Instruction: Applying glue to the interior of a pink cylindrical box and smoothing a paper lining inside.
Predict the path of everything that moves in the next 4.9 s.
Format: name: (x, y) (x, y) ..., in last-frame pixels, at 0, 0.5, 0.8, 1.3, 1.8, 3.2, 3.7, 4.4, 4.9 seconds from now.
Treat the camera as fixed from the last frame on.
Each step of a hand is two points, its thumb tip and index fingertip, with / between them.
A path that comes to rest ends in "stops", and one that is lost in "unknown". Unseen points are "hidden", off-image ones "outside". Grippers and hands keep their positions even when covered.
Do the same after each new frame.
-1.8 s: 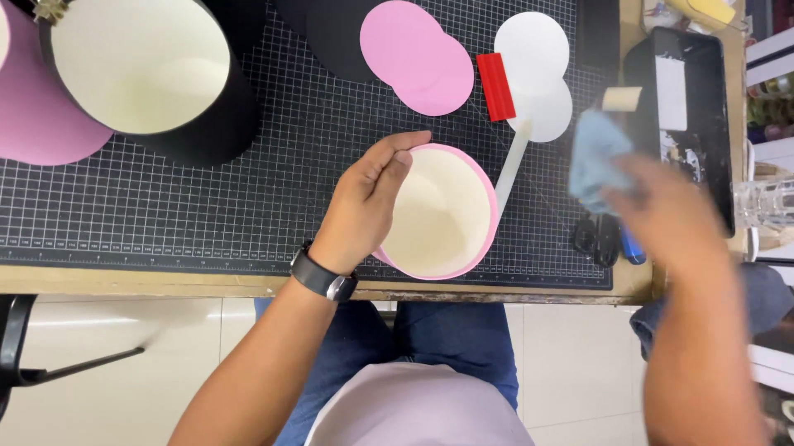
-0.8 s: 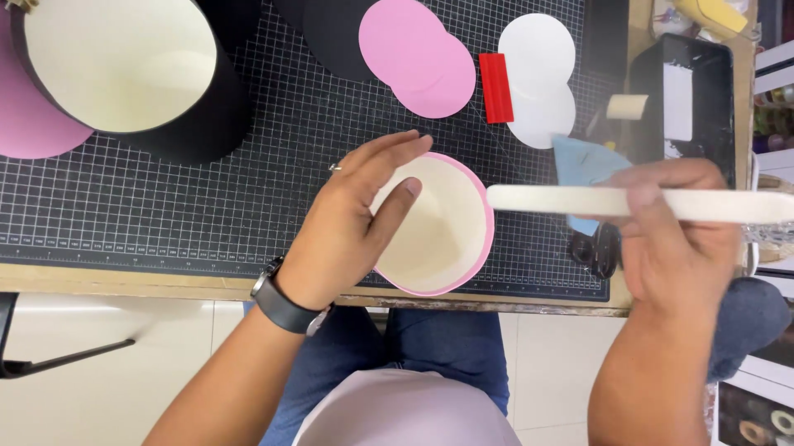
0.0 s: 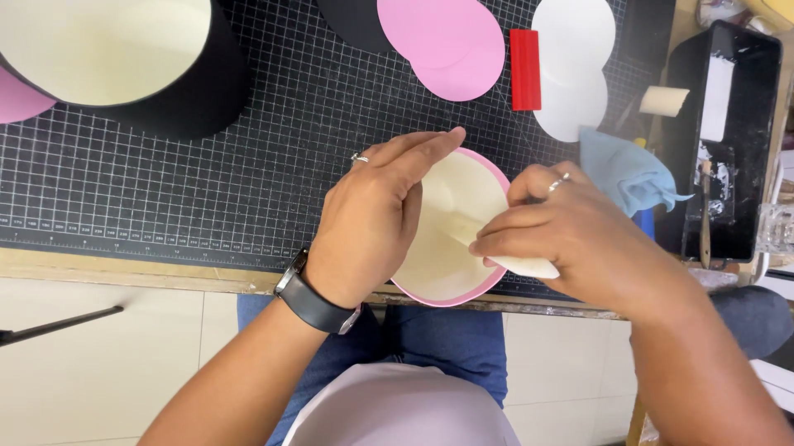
white bone folder: (486, 243) (480, 258) (470, 250) (483, 242) (475, 245) (487, 217) (496, 223) (519, 238) (526, 237)
left hand: (401, 180)/(458, 133) (403, 184)/(457, 135) (400, 183)/(456, 133) (401, 179)/(456, 134) (399, 180)/(456, 133) (404, 180)/(460, 139) (407, 180)/(460, 141) (414, 177)/(466, 145) (420, 175)/(468, 146)
right hand: (522, 254)/(474, 251) (515, 248)/(515, 271) (502, 248)/(499, 261) (495, 245)/(469, 251) (494, 269)/(454, 262) (474, 199)/(467, 204) (472, 202)/(470, 206) (479, 211)/(476, 218) (487, 212)/(484, 225)

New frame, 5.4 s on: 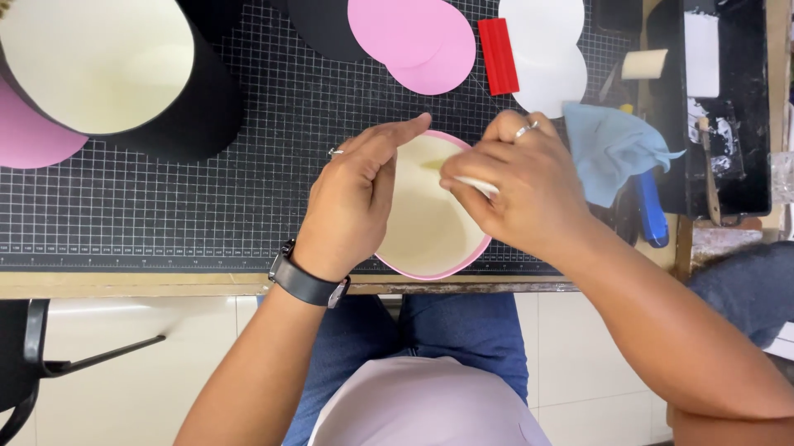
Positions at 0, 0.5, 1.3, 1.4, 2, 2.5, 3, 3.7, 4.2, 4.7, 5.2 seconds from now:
white bone folder: (457, 178) (449, 168) (456, 177) (452, 172) (427, 179) (429, 181) (415, 213) (424, 256) (434, 207) (458, 187) (463, 199)
left hand: (386, 157)/(426, 122) (387, 155)/(425, 125) (388, 155)/(425, 126) (391, 155)/(427, 126) (392, 158)/(429, 132) (401, 146)/(431, 129) (403, 142)/(433, 127) (405, 143)/(434, 129) (408, 143)/(437, 129) (406, 143)/(435, 128) (400, 142)/(430, 127)
right hand: (443, 175)/(449, 181) (438, 175)/(437, 176) (442, 182)/(447, 188) (436, 175)/(439, 182) (416, 167)/(411, 183) (412, 170)/(413, 182) (406, 195)/(392, 211) (435, 240)/(426, 255) (459, 176)/(417, 208) (449, 174)/(442, 188) (452, 192)/(442, 198)

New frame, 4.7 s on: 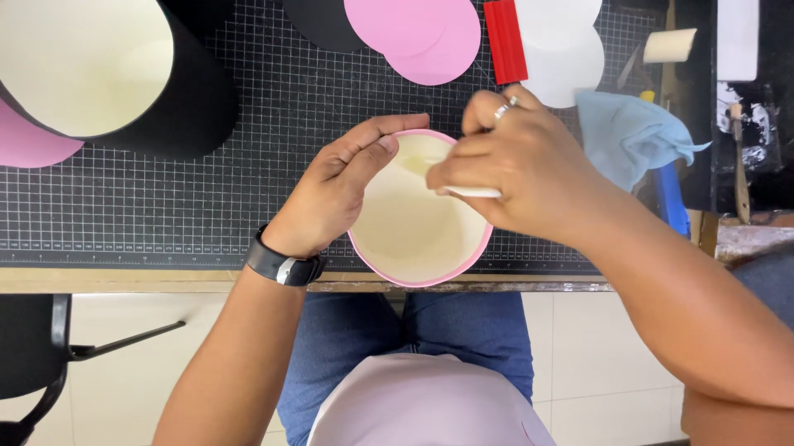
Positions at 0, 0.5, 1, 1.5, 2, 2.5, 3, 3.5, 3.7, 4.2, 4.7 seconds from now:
white bone folder: (450, 187) (456, 199) (433, 179) (464, 223) (422, 251) (431, 260) (419, 242) (417, 217) (422, 202) (404, 222) (419, 210)
left hand: (393, 140)/(426, 124) (387, 139)/(421, 123) (385, 139)/(422, 122) (385, 141)/(420, 124) (419, 129)/(453, 121) (395, 132)/(426, 122) stops
right hand: (441, 173)/(433, 187) (444, 192)/(434, 198) (416, 172)/(413, 178) (453, 228)/(437, 226) (433, 233)/(396, 245) (434, 231)/(399, 250) (425, 210)/(395, 237) (451, 179)/(400, 207) (452, 172)/(397, 193) (418, 187)/(380, 210) (452, 178)/(397, 203)

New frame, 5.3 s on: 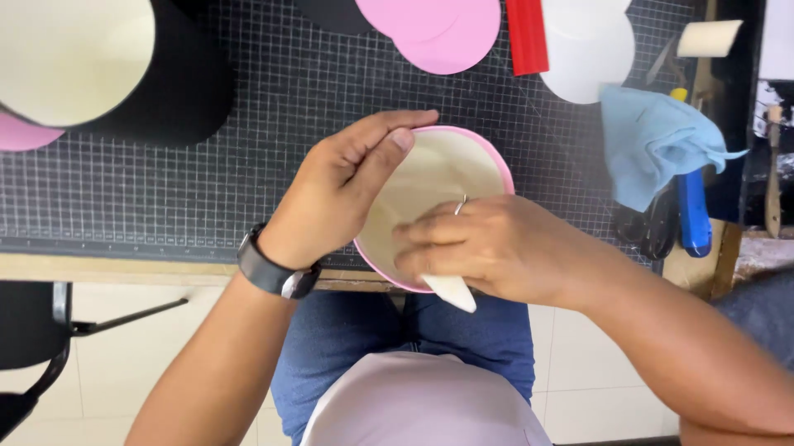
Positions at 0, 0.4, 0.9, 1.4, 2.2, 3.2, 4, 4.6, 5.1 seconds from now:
white bone folder: (438, 280) (439, 280) (439, 268) (431, 225) (441, 218) (410, 199) (404, 259) (399, 280) (393, 245)
left hand: (405, 137)/(436, 118) (403, 139)/(436, 123) (404, 138)/(434, 122) (408, 136)/(440, 126) (445, 111)/(467, 92) (404, 136)/(439, 120) (404, 134)/(438, 118) (409, 128)/(442, 114) (410, 126)/(443, 115)
right hand: (450, 245)/(415, 275) (451, 250)/(420, 272) (465, 255)/(421, 260) (466, 192)/(410, 215) (496, 213)/(425, 220) (391, 210)/(400, 187) (396, 274)/(403, 256) (396, 278)/(406, 267) (390, 240)/(402, 236)

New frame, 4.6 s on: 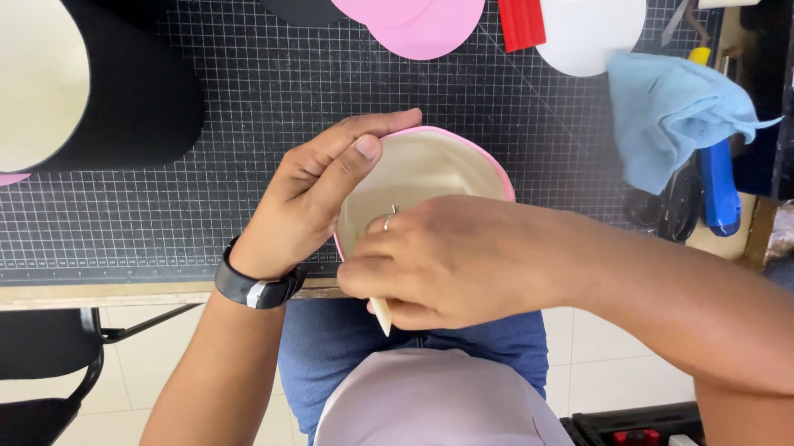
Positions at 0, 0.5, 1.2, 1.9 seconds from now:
white bone folder: (378, 305) (368, 269) (380, 252) (367, 271)
right hand: (376, 302)/(385, 290) (365, 264)/(378, 257) (382, 247)/(392, 247) (367, 271)/(370, 266)

